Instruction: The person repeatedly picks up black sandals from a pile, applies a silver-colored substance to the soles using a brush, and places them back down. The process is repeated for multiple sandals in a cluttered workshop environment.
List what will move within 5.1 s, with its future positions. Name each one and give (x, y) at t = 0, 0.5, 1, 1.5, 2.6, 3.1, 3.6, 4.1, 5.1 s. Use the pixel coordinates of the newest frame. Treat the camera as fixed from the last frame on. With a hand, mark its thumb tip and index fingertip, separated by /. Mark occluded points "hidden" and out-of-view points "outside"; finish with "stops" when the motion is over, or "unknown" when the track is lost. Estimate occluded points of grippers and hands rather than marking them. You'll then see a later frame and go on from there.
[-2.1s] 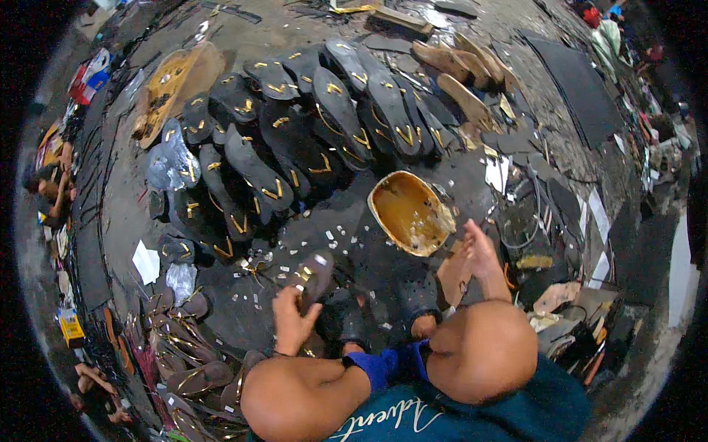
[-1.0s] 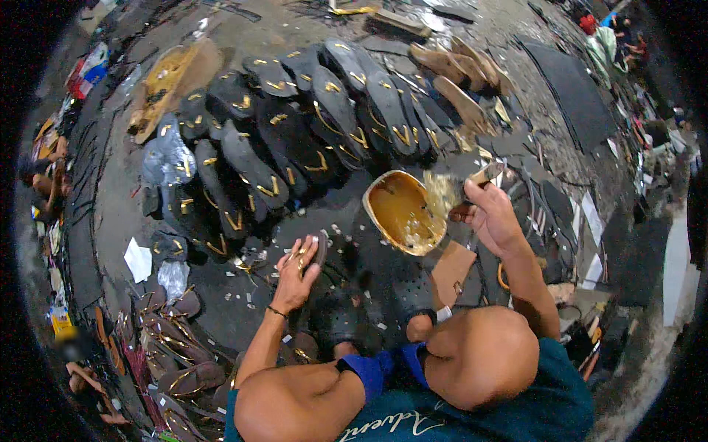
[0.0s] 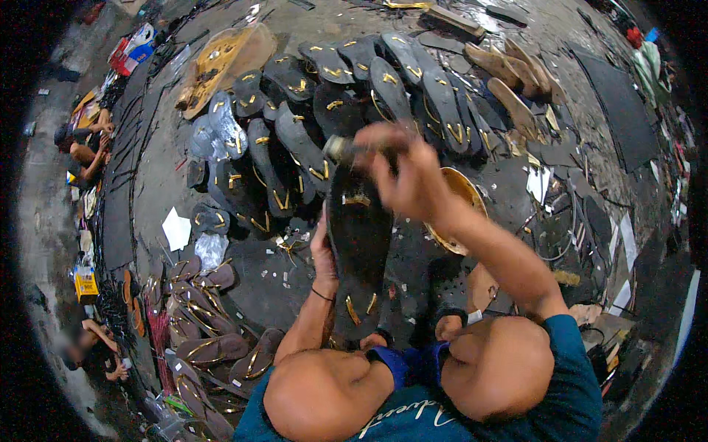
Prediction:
wooden-handled glue brush: (371, 146) (372, 253) (500, 189) (361, 200) (355, 212) (345, 288) (358, 293) (472, 214) (460, 190)
black-soled sandal with gold straps: (358, 245) (308, 236) (313, 278) (313, 189) (348, 184) (269, 191) (292, 156) (351, 37) (344, 42)
left hand: (318, 210)/(344, 190) (265, 214)/(287, 193) (287, 301)/(312, 287) (291, 200)/(326, 186) (310, 191)/(342, 181) (255, 204)/(279, 187) (267, 160)/(293, 141) (338, 46)/(346, 45) (199, 293)/(190, 295)
right hand: (374, 169)/(364, 152) (370, 265)/(355, 256) (483, 196)/(493, 187) (346, 235)/(340, 213) (351, 222)/(327, 203) (352, 302)/(325, 286) (362, 288)/(337, 274) (451, 226)/(454, 217) (447, 198)/(447, 187)

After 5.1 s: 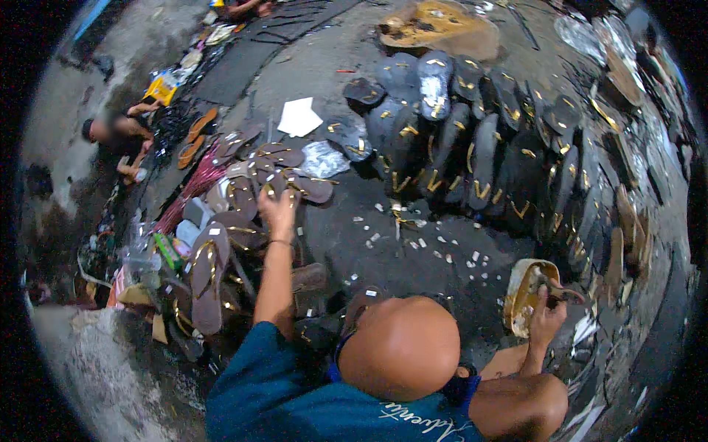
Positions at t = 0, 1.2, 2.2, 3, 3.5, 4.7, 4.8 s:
wooden-handled glue brush: (555, 291) (567, 300) (550, 230) (482, 297) (532, 341) (474, 327) (542, 247)
black-soled sandal with gold straps: (277, 188) (409, 268) (491, 259) (447, 237) (430, 281) (525, 227) (526, 256)
left hand: (289, 189)/(277, 182) (408, 282)/(406, 260) (456, 213)/(482, 219) (418, 194)/(431, 190) (389, 262)/(410, 270) (494, 208)/(515, 217) (494, 221)/(519, 231)
right hand: (545, 288)/(549, 280) (571, 300)/(564, 292) (533, 235)/(540, 225) (470, 306)/(473, 294) (522, 354)/(532, 347) (482, 309)/(480, 295) (516, 243)/(522, 221)

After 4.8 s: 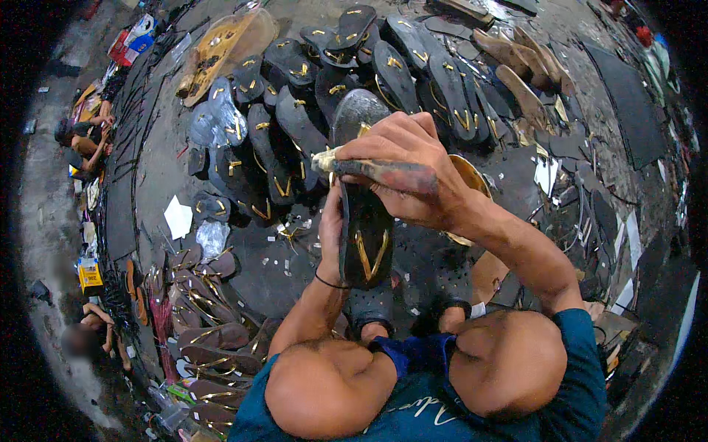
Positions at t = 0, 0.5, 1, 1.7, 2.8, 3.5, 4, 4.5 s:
wooden-handled glue brush: (374, 170) (381, 284) (437, 210) (511, 200) (365, 176) (391, 104) (381, 242) (512, 183)
black-soled sandal with gold straps: (364, 193) (253, 177) (268, 158) (281, 147) stops
black-soled sandal with gold straps: hidden hidden hidden (207, 293) (344, 223) (357, 227) (317, 211) (337, 266)
left hand: (328, 181)/(358, 169) (235, 182)/(251, 158) (271, 176)/(268, 171) (218, 289)/(215, 291) (312, 193)/(336, 182) (318, 201)/(347, 184) (265, 199)/(288, 179) (307, 275)/(332, 269)
right hand: (343, 191)/(321, 171) (382, 291)/(360, 280) (418, 227)/(420, 214) (499, 216)/(507, 207) (348, 191)/(341, 174) (374, 126)/(377, 107) (372, 264)/(363, 249) (494, 192)/(500, 181)

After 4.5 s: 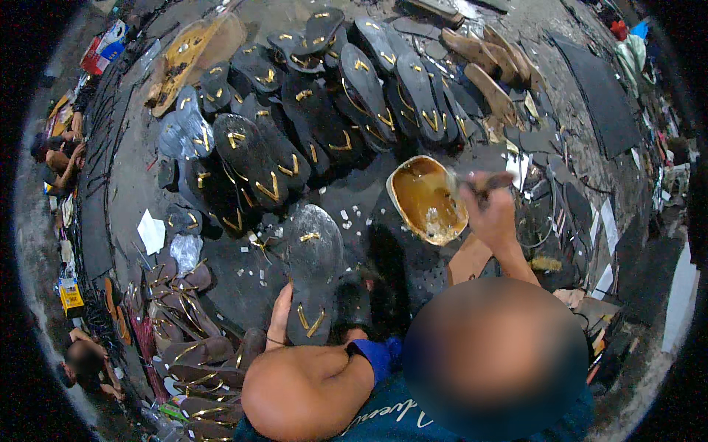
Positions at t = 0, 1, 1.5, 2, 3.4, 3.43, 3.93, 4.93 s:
wooden-handled glue brush: (482, 183) (361, 237) (334, 227) (370, 248) (479, 216) (476, 221) (467, 237) (388, 127)
black-soled sandal with gold straps: (312, 274) (264, 189) (316, 187) (223, 172) (290, 128) stops
black-soled sandal with gold straps: hidden hidden hidden hidden (199, 299) (193, 303) (330, 237) (322, 233)
left hand: (284, 285)/(307, 278) (247, 197)/(276, 177) (284, 189)/(313, 173) (213, 184)/(229, 168) (209, 307)/(208, 312) (210, 310)/(207, 314) (354, 268)/(338, 239) (291, 207)/(323, 190)
right hand: (465, 193)/(470, 182) (344, 254)/(328, 234) (333, 228)/(302, 210) (363, 265)/(344, 250) (472, 224)/(485, 220) (469, 225)/(483, 221) (456, 248)/(462, 235) (363, 150)/(360, 137)

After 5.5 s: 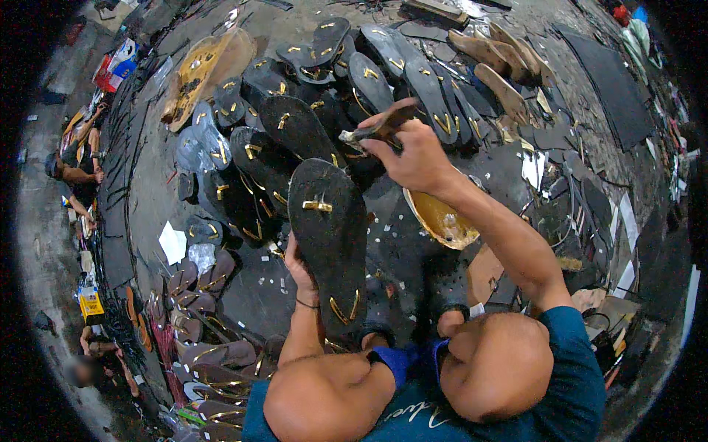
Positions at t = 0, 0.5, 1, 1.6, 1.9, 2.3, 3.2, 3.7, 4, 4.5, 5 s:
wooden-handled glue brush: (379, 125) (453, 183) (458, 199) (374, 198) (352, 280) (355, 324) (370, 293) (463, 205) (461, 191) (487, 224) (480, 214)
black-soled sandal with gold straps: (330, 243) (327, 287) (297, 248) (286, 201) (284, 194) (313, 203) (248, 189) (340, 111) stops
black-soled sandal with gold straps: hidden hidden hidden hidden hidden hidden hidden hidden hidden (202, 307) (325, 278)
left hand: (282, 233)/(307, 210) (291, 288)/(313, 277) (288, 247)/(313, 239) (273, 212)/(297, 196) (274, 210)/(298, 193) (295, 204)/(320, 195) (244, 194)/(261, 172) (337, 148)/(332, 138) (256, 251)/(246, 245) (200, 298)/(201, 295) (351, 295)/(336, 280)
right hand: (355, 151)/(351, 138) (440, 192)/(445, 180) (442, 231)/(439, 215) (352, 249)/(341, 233) (353, 277)/(324, 261) (346, 293)/(317, 283) (378, 297)/(355, 288) (443, 219)/(443, 211) (467, 193)/(471, 184) (481, 235)/(490, 227) (459, 236)/(456, 231)

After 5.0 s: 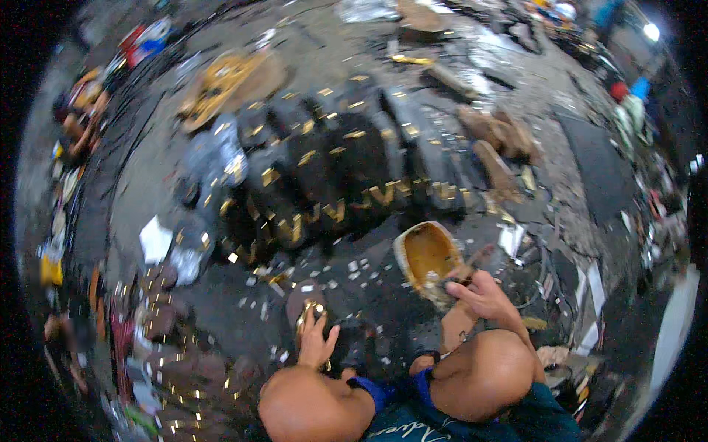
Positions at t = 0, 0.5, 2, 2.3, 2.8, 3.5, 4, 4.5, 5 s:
wooden-handled glue brush: (462, 273) (435, 276) (579, 238) (421, 243) (390, 209) (366, 260) (461, 241) (411, 237) (390, 249)
black-soled sandal with gold straps: (308, 312) (308, 329) (322, 304) (326, 284) (329, 283) (309, 279) (312, 313) (319, 233) (300, 226)
left hand: (330, 331)/(317, 315) (321, 346)/(316, 314) (340, 319)/(331, 293) (306, 257)/(329, 249) (296, 258)/(327, 244) (276, 257)/(305, 241) (279, 298)/(300, 293) (307, 237)/(334, 232) (277, 232)/(303, 221)
right hand: (443, 289)/(440, 285) (428, 285)/(423, 278) (560, 243)/(567, 232) (401, 255)/(401, 237) (376, 228)/(372, 213) (358, 274)/(354, 260) (442, 256)/(446, 245) (392, 263)/(391, 245) (368, 287)/(358, 266)

